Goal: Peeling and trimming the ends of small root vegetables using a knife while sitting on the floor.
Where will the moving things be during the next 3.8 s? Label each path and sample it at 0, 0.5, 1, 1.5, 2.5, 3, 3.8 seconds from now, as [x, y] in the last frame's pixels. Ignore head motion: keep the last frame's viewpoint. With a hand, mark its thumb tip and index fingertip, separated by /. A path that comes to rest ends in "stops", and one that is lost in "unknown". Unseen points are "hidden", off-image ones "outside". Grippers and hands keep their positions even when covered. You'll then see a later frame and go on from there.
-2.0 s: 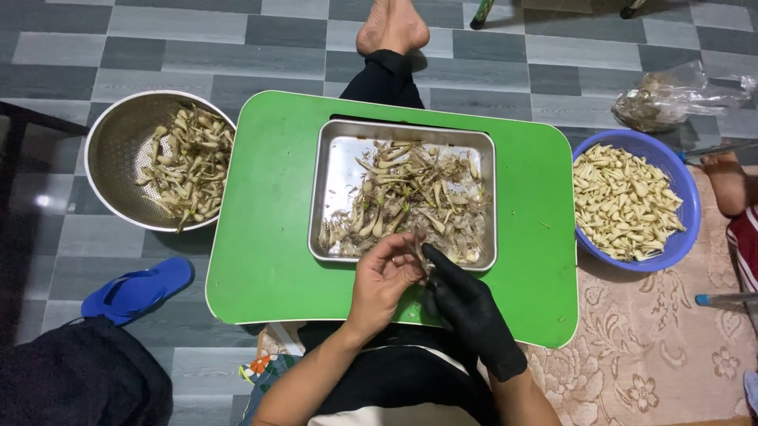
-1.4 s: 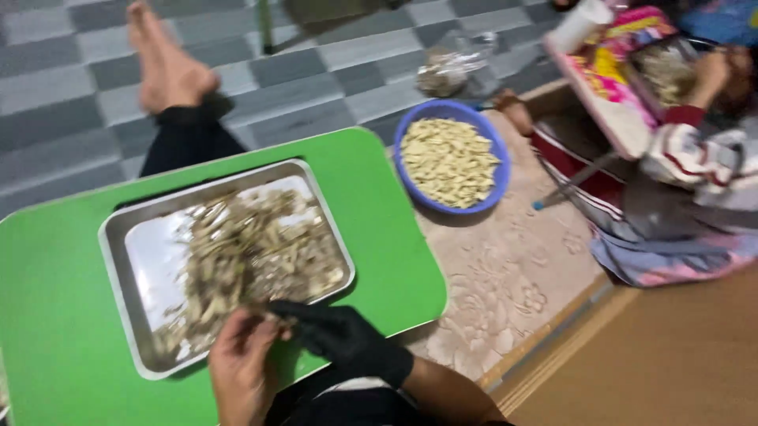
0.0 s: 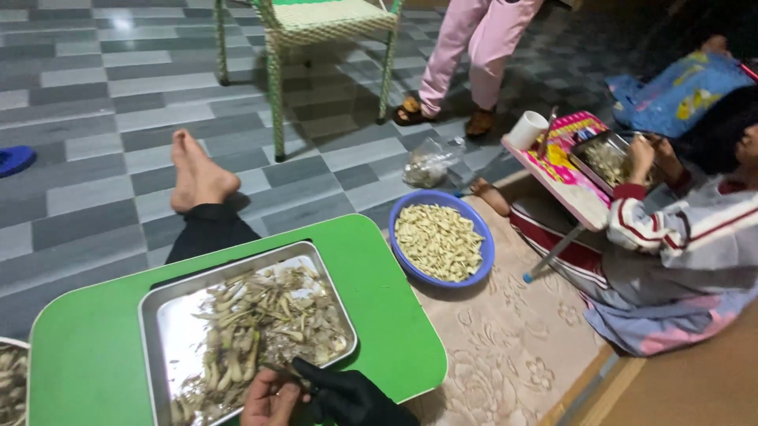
yellow-handled knife: [302, 381] [297, 389] [292, 397] [304, 385] [314, 388] [322, 390] [317, 382]
small pale root bulb: [282, 370] [272, 376] [257, 384] [246, 394] [255, 400] [261, 395] [269, 387]
left hand: [291, 389]/[288, 373] [291, 380]/[277, 359] [264, 396]/[255, 381] [261, 396]/[254, 383] [265, 404]/[247, 403] [264, 401]/[263, 386] [281, 390]/[264, 393]
right hand: [322, 399]/[300, 368] [322, 389]/[315, 380] [297, 402]/[280, 370] [306, 391]/[292, 356] [309, 389]/[290, 355] [329, 404]/[300, 366] [317, 402]/[303, 345]

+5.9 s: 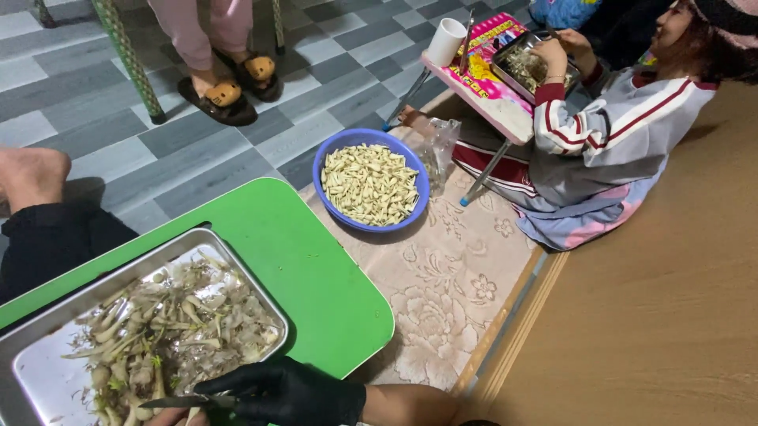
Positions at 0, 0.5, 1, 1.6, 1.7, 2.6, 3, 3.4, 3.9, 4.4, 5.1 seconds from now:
yellow-handled knife: [213, 401] [223, 391] [225, 418] [199, 417] [204, 402] [208, 420] [218, 410] [212, 392] [212, 418] outside outside
small pale root bulb: hidden hidden [237, 402] outside outside outside outside outside outside outside outside
right hand: [235, 410]/[207, 394] [244, 401]/[224, 386] [239, 420]/[229, 402] [207, 414]/[179, 394] [208, 406]/[180, 380] outside/[196, 397] outside/[212, 401] [223, 402]/[208, 380] [205, 415]/[179, 377] outside/[182, 404] outside/[183, 409]

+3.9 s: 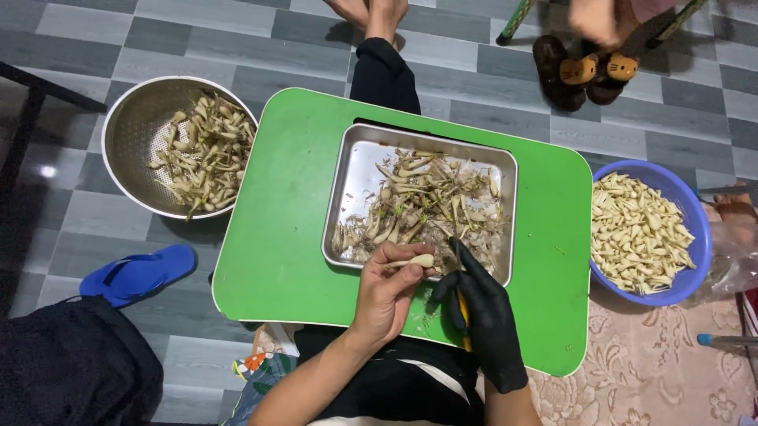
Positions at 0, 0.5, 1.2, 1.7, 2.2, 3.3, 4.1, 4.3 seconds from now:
yellow-handled knife: [459, 286] [440, 287] [444, 293] [447, 283] [462, 294] [443, 291] [449, 296] [469, 297]
small pale root bulb: [415, 262] [418, 264] [422, 272] [428, 274] [427, 276] [432, 278] [439, 277] [439, 280]
left hand: [418, 272]/[408, 259] [424, 276]/[410, 266] [428, 280]/[413, 272] [432, 283]/[421, 274] [431, 284]/[418, 281] [438, 290]/[434, 280] [443, 290]/[433, 279] [447, 292]/[435, 282]
right hand: [460, 280]/[457, 240] [446, 304]/[442, 258] [445, 305]/[441, 262] [447, 303]/[449, 274] [463, 293]/[458, 255] [451, 306]/[442, 273] [454, 309]/[451, 275] [469, 301]/[455, 269]

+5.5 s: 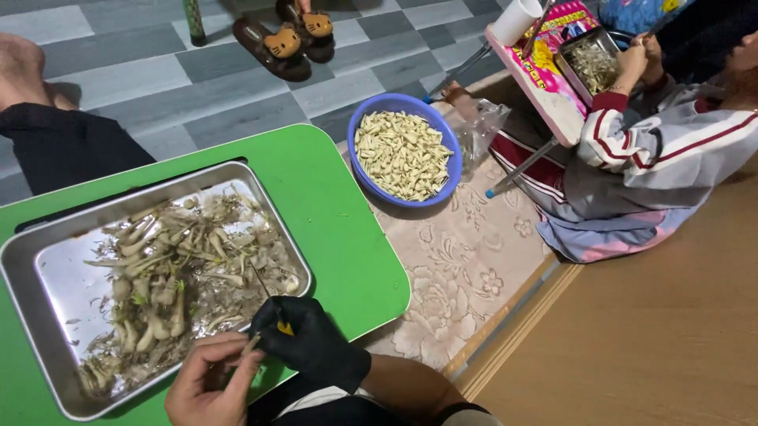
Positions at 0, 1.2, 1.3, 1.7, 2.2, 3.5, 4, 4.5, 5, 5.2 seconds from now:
yellow-handled knife: [275, 308] [298, 270] [292, 263] [268, 289] [247, 359] [247, 350] [358, 200] [365, 204] [375, 206] [372, 210]
small pale root bulb: [250, 346] [214, 348] [212, 348] [214, 344] [213, 347] [204, 344] [222, 349] [230, 371] stops
left hand: [259, 356]/[244, 352] [207, 349]/[223, 335] [201, 351]/[220, 333] [204, 348]/[223, 327] [205, 356]/[211, 334] [208, 355]/[203, 337] [224, 360]/[222, 334] [236, 378]/[228, 366] stops
right hand: [266, 340]/[260, 334] [287, 281]/[291, 290] [279, 272]/[280, 283] [244, 304]/[228, 279] [256, 365]/[235, 320] [264, 366]/[239, 338] [373, 178]/[330, 161] [393, 176]/[339, 161] [394, 186]/[376, 200] [370, 196]/[363, 202]

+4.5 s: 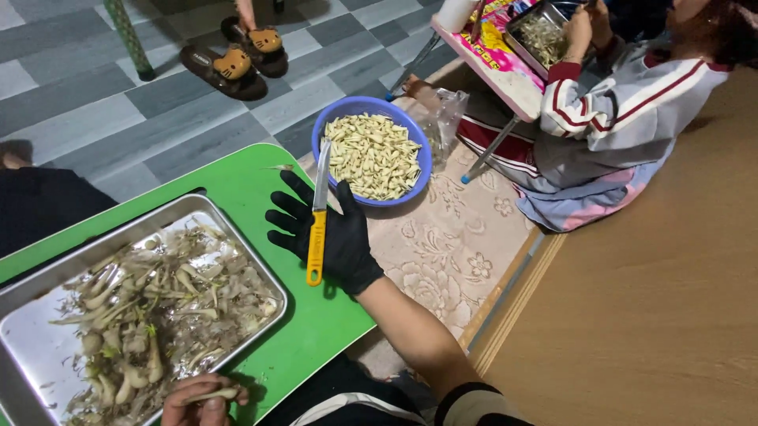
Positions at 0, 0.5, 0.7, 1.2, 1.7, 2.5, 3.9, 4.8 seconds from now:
yellow-handled knife: [319, 211] [329, 212] [326, 216] [248, 378] [247, 376] [244, 387] [257, 380] [256, 375]
small pale root bulb: [216, 394] [217, 391] [220, 393] [219, 369] [203, 376] [202, 380] [179, 405] [192, 398]
left hand: [222, 400]/[212, 389] [222, 397]/[214, 386] [222, 398]/[216, 390] [219, 375]/[210, 363] [212, 384]/[200, 375] [209, 385]/[201, 379] [176, 416]/[173, 411] [207, 397]/[193, 400]
right hand: [343, 179]/[285, 173] [345, 189]/[328, 205] [322, 202]/[314, 210] [249, 377]/[222, 353] [256, 386]/[228, 359] [243, 384]/[218, 374] [268, 390]/[243, 359] [262, 382]/[241, 366]

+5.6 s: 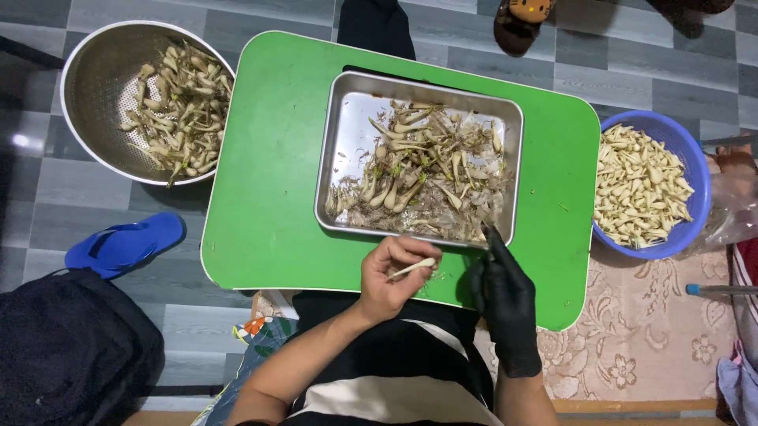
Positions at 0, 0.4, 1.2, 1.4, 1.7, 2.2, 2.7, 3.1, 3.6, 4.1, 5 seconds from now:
yellow-handled knife: [490, 260] [478, 259] [454, 282] [453, 280] [452, 277] [451, 276] [496, 221] [485, 228] [500, 259] [493, 270] [633, 248]
small pale root bulb: [417, 265] [427, 256] [414, 269] [413, 270] [412, 269] [418, 273] [431, 270] [425, 268] [453, 267] [452, 275] hidden
left hand: [428, 275]/[412, 267] [432, 265]/[433, 260] [436, 262]/[437, 270] [436, 262]/[433, 274] [438, 261]/[434, 273] [444, 265]/[441, 278] [450, 273]/[449, 269] [448, 274]/[436, 267] [448, 277]/[437, 269] [457, 283]/[452, 263] [434, 273]/[436, 279]
right hand: [490, 268]/[492, 231] [475, 276]/[473, 233] [462, 295]/[450, 265] [460, 293]/[452, 265] [458, 289]/[448, 265] [454, 284]/[449, 271] [489, 239]/[471, 223] [476, 242]/[483, 203] [473, 265]/[476, 235] [473, 274]/[469, 253] [622, 233]/[619, 243]

